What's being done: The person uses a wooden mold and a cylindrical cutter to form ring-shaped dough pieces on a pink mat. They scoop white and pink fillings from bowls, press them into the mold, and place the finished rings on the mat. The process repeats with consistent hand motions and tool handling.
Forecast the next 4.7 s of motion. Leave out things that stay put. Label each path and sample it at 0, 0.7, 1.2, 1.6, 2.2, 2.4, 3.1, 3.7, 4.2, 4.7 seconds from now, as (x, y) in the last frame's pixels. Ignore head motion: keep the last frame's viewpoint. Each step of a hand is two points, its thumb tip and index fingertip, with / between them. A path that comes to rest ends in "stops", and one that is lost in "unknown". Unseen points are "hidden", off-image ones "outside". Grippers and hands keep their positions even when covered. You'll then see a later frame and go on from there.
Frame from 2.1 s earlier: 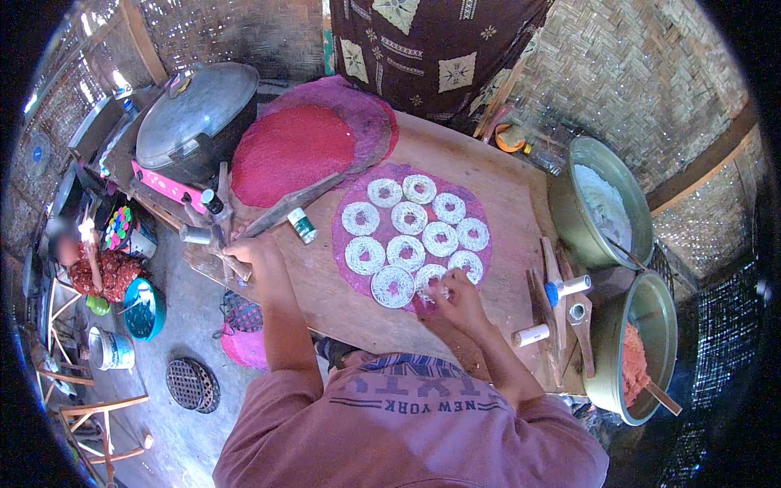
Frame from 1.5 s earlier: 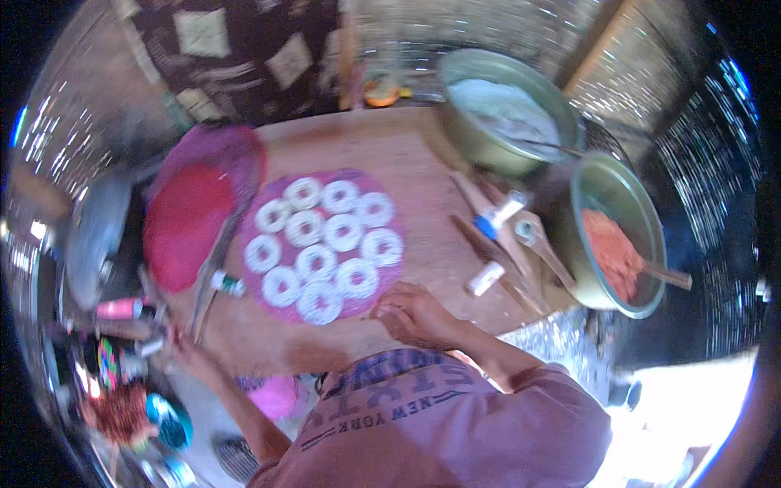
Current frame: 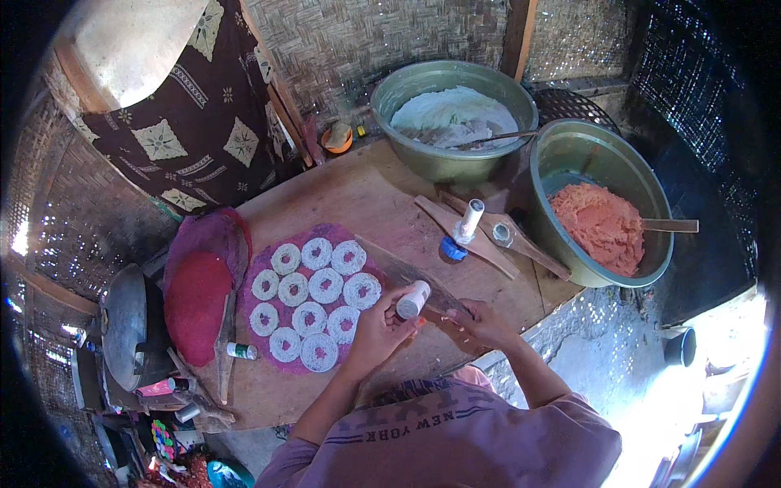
wooden mold with hollow white tube: (421, 288) (441, 320) (503, 344) (493, 357) (493, 293) (491, 290) (348, 296) (334, 336) (308, 349) (267, 339)
pale wooden plunger with white peg: (465, 234) (465, 234) (465, 234) (465, 234) (465, 234) (465, 234) (465, 234) (465, 217) (303, 325) (261, 315)
left hand: (416, 317)/(411, 289) (430, 339)/(438, 325) (474, 359)/(485, 357) (497, 376)/(507, 344) (510, 290)/(510, 267) (506, 284)/(504, 262) (365, 290)/(348, 284) (349, 332)/(333, 324) (332, 363)/(321, 344) (284, 374)/(266, 328)
right hand: (449, 313)/(450, 321) (465, 352)/(472, 354) (511, 391)/(519, 391) (536, 390)/(546, 374) (647, 225)/(649, 218) (647, 232)/(649, 232) (562, 262)/(555, 248) (494, 247)/(501, 241) (362, 342)/(368, 359) (311, 344)/(326, 363)

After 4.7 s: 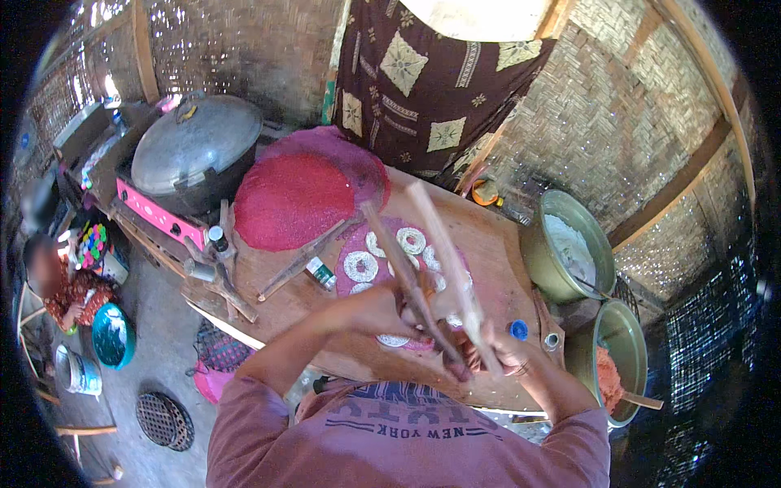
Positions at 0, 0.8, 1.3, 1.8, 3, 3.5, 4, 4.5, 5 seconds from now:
wooden mold with hollow white tube: (411, 290) (402, 304) (392, 288) (407, 280) (431, 294) (439, 280) (456, 287) (456, 272) (434, 267)
pale wooden plunger with white peg: (455, 274) (416, 293) (416, 291) (424, 268) (454, 296) (463, 286) (476, 288) (474, 279) (448, 260)
left hand: (430, 328)/(442, 285) (349, 234)/(371, 243) (356, 216)/(378, 234) (358, 212)/(378, 224) (396, 233)/(414, 248) (415, 211)/(427, 231) (424, 228)/(438, 243) (428, 206)/(441, 224) (392, 203)/(407, 217)
right hand: (489, 321)/(445, 341) (446, 297)/(443, 338) (444, 303)/(435, 342) (446, 269)/(442, 309) (476, 304)/(475, 340) (484, 296)/(476, 331) (498, 295)/(495, 324) (494, 289)/(484, 315) (470, 259)/(472, 296)

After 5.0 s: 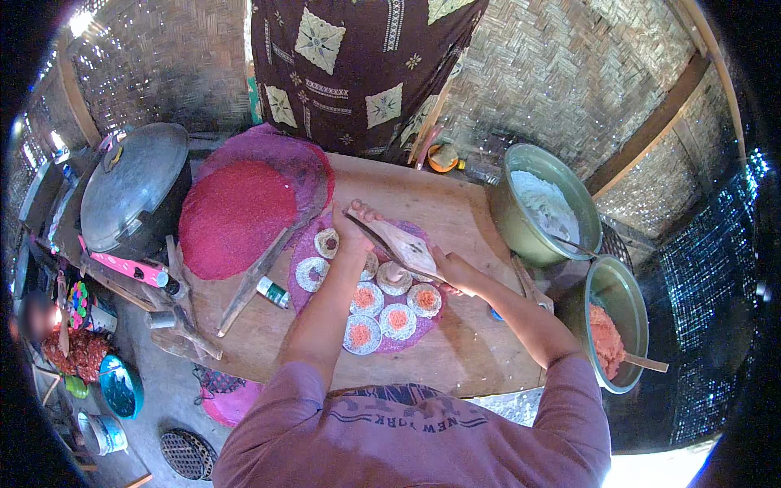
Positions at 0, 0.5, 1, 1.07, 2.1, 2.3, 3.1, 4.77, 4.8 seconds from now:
wooden mold with hollow white tube: (393, 259) (387, 257) (404, 233) (405, 238) (404, 257) (400, 255) (377, 239) (423, 336) (424, 336)
pale wooden plunger with white peg: (408, 248) (402, 249) (429, 225) (429, 227) (416, 245) (410, 244) (389, 226) (414, 309) (416, 303)
left hand: (335, 197)/(354, 209) (330, 193)/(347, 209) (321, 149)/(349, 175) (324, 156)/(352, 179) (340, 193)/(353, 205) (334, 199)/(345, 210) (302, 200)/(315, 210) (420, 382)/(430, 380) (423, 379)/(431, 375)
right hand: (431, 243)/(441, 282) (424, 249)/(434, 277) (457, 228)/(459, 264) (454, 231)/(457, 268) (462, 234)/(425, 261) (441, 243)/(407, 258) (408, 272)/(400, 275) (434, 392)/(417, 349) (430, 398)/(408, 361)

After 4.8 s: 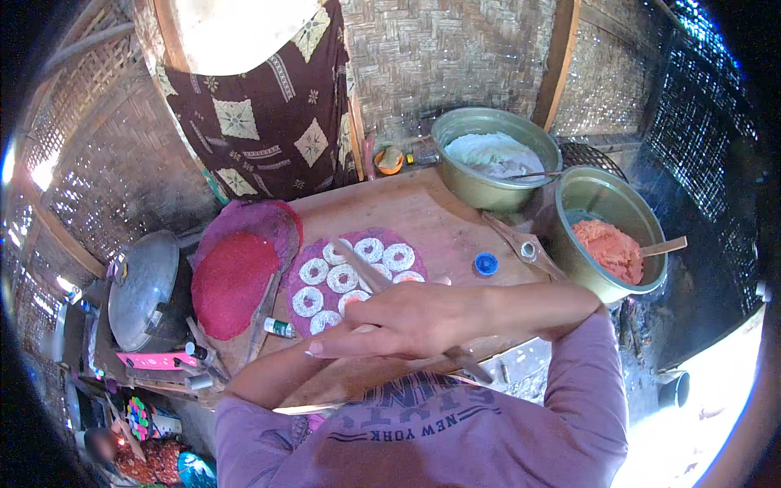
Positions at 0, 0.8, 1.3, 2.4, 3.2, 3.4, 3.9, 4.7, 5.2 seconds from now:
wooden mold with hollow white tube: (397, 307) (441, 213) (529, 211) (587, 196) (585, 168) (593, 159) (588, 168) (593, 172) (607, 157)
pale wooden plunger with white peg: (376, 281) (530, 207) hidden (534, 166) (526, 176) (534, 178) (534, 179) (537, 181) (552, 168)
wooden spatula for pink dough: (661, 248) (661, 248) (668, 258) (663, 230) (665, 216) (677, 203) (678, 216) (672, 218) (649, 227)
left hand: (410, 345)/(420, 342) (461, 206)/(441, 184) (531, 212)/(528, 195) (587, 192)/(591, 177) (601, 179)/(600, 168) (604, 170)/(601, 158) (606, 188)/(602, 175) (604, 184)/(604, 172) (613, 162)/(613, 148)
right hand: (387, 350)/(343, 317) (585, 211)/(578, 207) (650, 260)/(650, 262) (666, 242)/(659, 245) (660, 235)/(660, 221) (668, 220)/(670, 211) (673, 236)/(671, 218) (664, 232)/(665, 226) (643, 242)/(640, 239)

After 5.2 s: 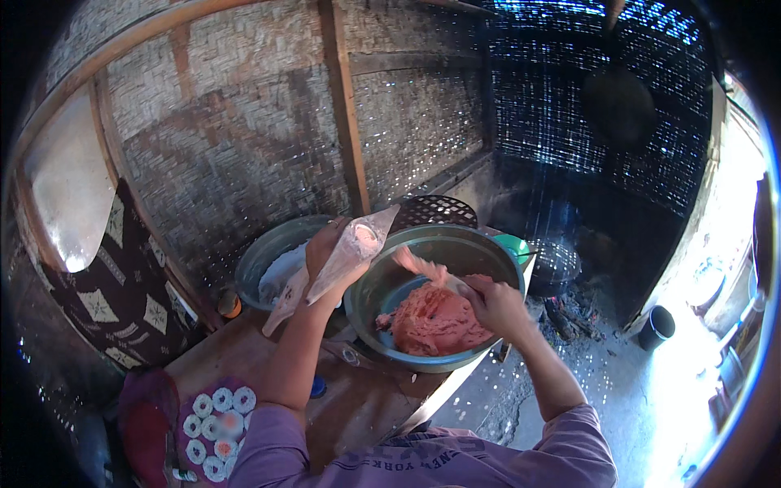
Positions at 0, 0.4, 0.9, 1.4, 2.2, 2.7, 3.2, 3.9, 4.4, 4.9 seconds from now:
wooden mold with hollow white tube: (359, 243) (333, 375) (239, 441) (216, 480) (182, 446) (193, 454) (184, 451) (185, 436) (181, 440) (183, 411)
pale wooden plunger with white peg: (290, 296) (225, 276) (244, 387) (206, 465) (175, 417) (185, 434) (176, 434) (175, 418) (174, 424) (176, 392)
wooden spatula for pink dough: (455, 284) (477, 326) stops
left hand: (371, 243)/(363, 229) (246, 297)/(246, 296) (243, 436)/(236, 420) outside/(265, 481) (128, 413)/(134, 399) (147, 439)/(149, 426) (133, 428)/(138, 422) (137, 427)/(139, 417) (136, 427)/(141, 421) (135, 397)/(141, 391)
right hand: (466, 297)/(466, 293) (368, 332)/(320, 357) (234, 403)/(240, 370) outside/(205, 454) (185, 408)/(209, 438) (183, 427)/(216, 443) (182, 429)/(211, 446) (171, 410)/(208, 421) (176, 418)/(204, 438) (179, 384)/(208, 402)

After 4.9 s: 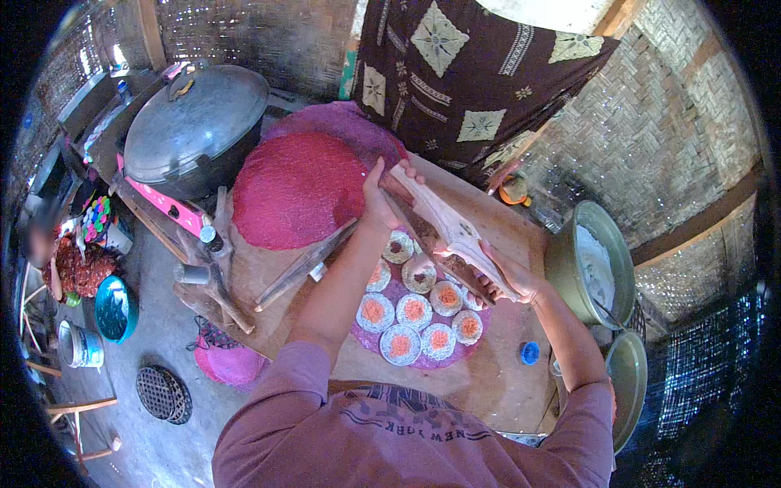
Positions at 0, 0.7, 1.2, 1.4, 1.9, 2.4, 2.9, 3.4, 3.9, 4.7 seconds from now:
wooden mold with hollow white tube: (436, 250) (432, 259) (476, 238) (480, 248) (476, 251) (493, 239) (492, 275) (490, 268) (450, 231) (431, 225)
pale wooden plunger with white peg: (456, 231) (451, 248) (498, 229) (497, 238) (492, 238) (514, 234) (508, 265) (505, 264) (466, 219) (444, 215)
left hand: (379, 158)/(401, 166) (384, 180)/(404, 190) (437, 150)/(455, 163) (429, 171)/(454, 181) (430, 175)/(451, 184) (468, 153)/(482, 168) (460, 196)/(475, 211) (464, 181)/(477, 201) (401, 149)/(421, 163) (382, 142)/(397, 160)
right hand: (484, 242)/(466, 271) (478, 259)/(458, 288) (524, 241)/(497, 265) (520, 244)/(497, 269) (514, 247)/(500, 281) (535, 252)/(505, 271) (529, 279)/(513, 309) (523, 279)/(506, 310) (488, 228)/(469, 253) (467, 223)/(460, 255)

